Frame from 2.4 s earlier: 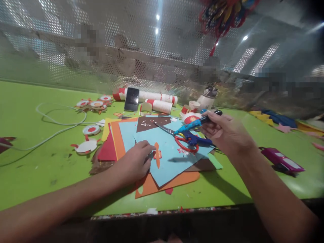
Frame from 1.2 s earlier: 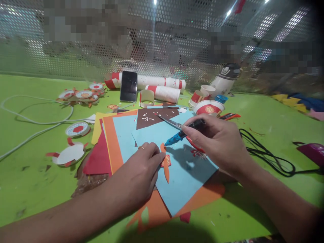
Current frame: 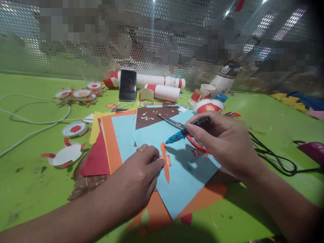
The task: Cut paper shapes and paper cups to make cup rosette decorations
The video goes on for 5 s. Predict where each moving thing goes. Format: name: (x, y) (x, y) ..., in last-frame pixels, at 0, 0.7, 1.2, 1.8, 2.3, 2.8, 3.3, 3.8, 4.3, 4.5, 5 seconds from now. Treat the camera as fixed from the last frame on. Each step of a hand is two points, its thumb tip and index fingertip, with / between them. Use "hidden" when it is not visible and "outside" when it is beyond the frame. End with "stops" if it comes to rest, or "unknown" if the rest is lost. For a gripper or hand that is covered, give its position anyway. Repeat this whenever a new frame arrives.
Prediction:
blue and black marker pen: (187, 131) (188, 132) (185, 134) (184, 135) (183, 135) (183, 135) (182, 137) (192, 133) (183, 137) stops
right hand: (187, 127)/(188, 128) (186, 129)/(188, 130) (184, 132)/(185, 133) (183, 132)/(184, 133) (182, 133)/(184, 133) (182, 133)/(183, 133) (179, 136)/(181, 137) (194, 129)/(195, 128) (183, 136)/(184, 133) (181, 136)/(181, 134) (181, 137)/(181, 135)

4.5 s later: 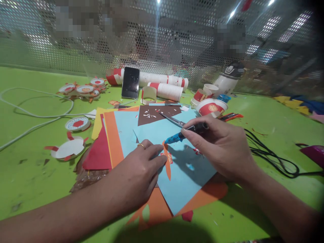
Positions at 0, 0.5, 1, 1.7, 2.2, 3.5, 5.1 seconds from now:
blue and black marker pen: (186, 134) (184, 134) (184, 134) (184, 134) (183, 135) (180, 136) (288, 73)
right hand: (184, 133)/(185, 131) (184, 134)/(184, 132) (182, 134)/(184, 132) (182, 134)/(183, 132) (181, 133)/(183, 131) (177, 138)/(178, 137) outside/(320, 59)

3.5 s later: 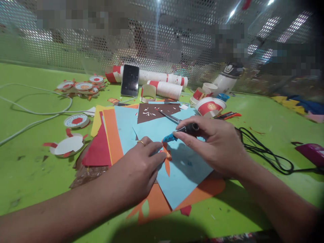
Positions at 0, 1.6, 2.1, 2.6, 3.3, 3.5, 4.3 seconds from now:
blue and black marker pen: (180, 133) (276, 75) (244, 85) (232, 94) stops
left hand: (158, 163)/(167, 161) (159, 164)/(171, 163) (160, 163)/(174, 163) (156, 162)/(168, 163) (160, 164)/(160, 160) (162, 162)/(161, 159) (164, 160)/(165, 154)
right hand: (176, 134)/(177, 134) (322, 52)/(316, 58) (266, 67)/(265, 68) (254, 80)/(247, 86) (176, 141)/(170, 132) (175, 141)/(169, 132) (182, 146)/(179, 153)

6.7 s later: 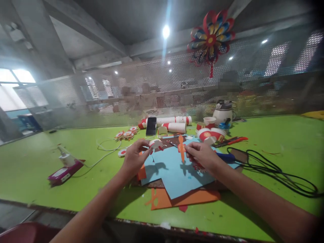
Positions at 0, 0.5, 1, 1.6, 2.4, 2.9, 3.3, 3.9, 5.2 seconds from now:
orange paper cutout: (182, 148) (176, 148) (174, 154) (171, 160) (170, 160) (168, 164) (165, 163) (167, 169) (168, 153)
white cup disc with red tabs: (156, 144) (164, 152) (171, 157) (174, 162) (173, 162) (171, 166) (169, 165) (174, 170) (171, 156)
patterned cup base with red center: (123, 153) (123, 153) (123, 153) (123, 153) (123, 153) (123, 153) (123, 153) (122, 154) (178, 148)
left hand: (152, 149)/(149, 149) (160, 153)/(156, 152) (172, 157)/(166, 157) (170, 159)/(165, 156) (169, 161)/(167, 157) (170, 167)/(168, 162) (164, 167)/(163, 164) (167, 171)/(167, 166) (169, 156)/(169, 153)
right hand: (183, 147)/(188, 154) (181, 148)/(180, 154) (179, 153)/(177, 160) (181, 155)/(180, 158) (176, 156)/(182, 164) (172, 159)/(178, 166) (172, 135)/(179, 141) (122, 156)/(124, 152) (181, 156)/(174, 139)

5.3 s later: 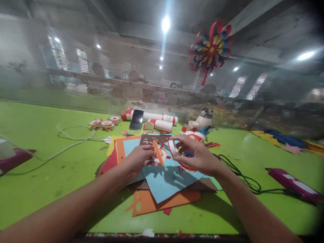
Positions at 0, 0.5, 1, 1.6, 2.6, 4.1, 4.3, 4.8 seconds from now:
patterned cup base with red center: (173, 148) (174, 150) (171, 154) (171, 153) (171, 151) (170, 154) stops
right hand: (175, 159)/(170, 140) (175, 155)/(171, 139) (167, 159)/(168, 148) (169, 162)/(168, 148) (171, 161)/(168, 143) (166, 163)/(169, 146) (167, 161)/(169, 145) (171, 163)/(166, 145)

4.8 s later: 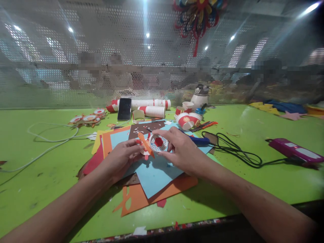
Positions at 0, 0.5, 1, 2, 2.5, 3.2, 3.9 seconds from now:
orange paper cutout: (146, 144) (146, 145) (141, 143) (137, 142) (135, 141) stops
white cup disc with red tabs: (147, 148) (148, 147) (143, 144) (139, 142) (137, 143) (138, 141) (138, 140)
patterned cup base with red center: (158, 142) (162, 140) (163, 148) (161, 153) (160, 158) (161, 157) (161, 152)
left hand: (148, 149)/(147, 144) (148, 149)/(147, 145) (144, 146)/(141, 144) (139, 144)/(138, 143) (137, 144)/(135, 143) unknown
right hand: (160, 152)/(153, 133) (166, 149)/(153, 135) (166, 155)/(154, 148) (166, 162)/(157, 164) (161, 160)/(152, 151) (171, 142)/(163, 139) (160, 159)/(153, 142)

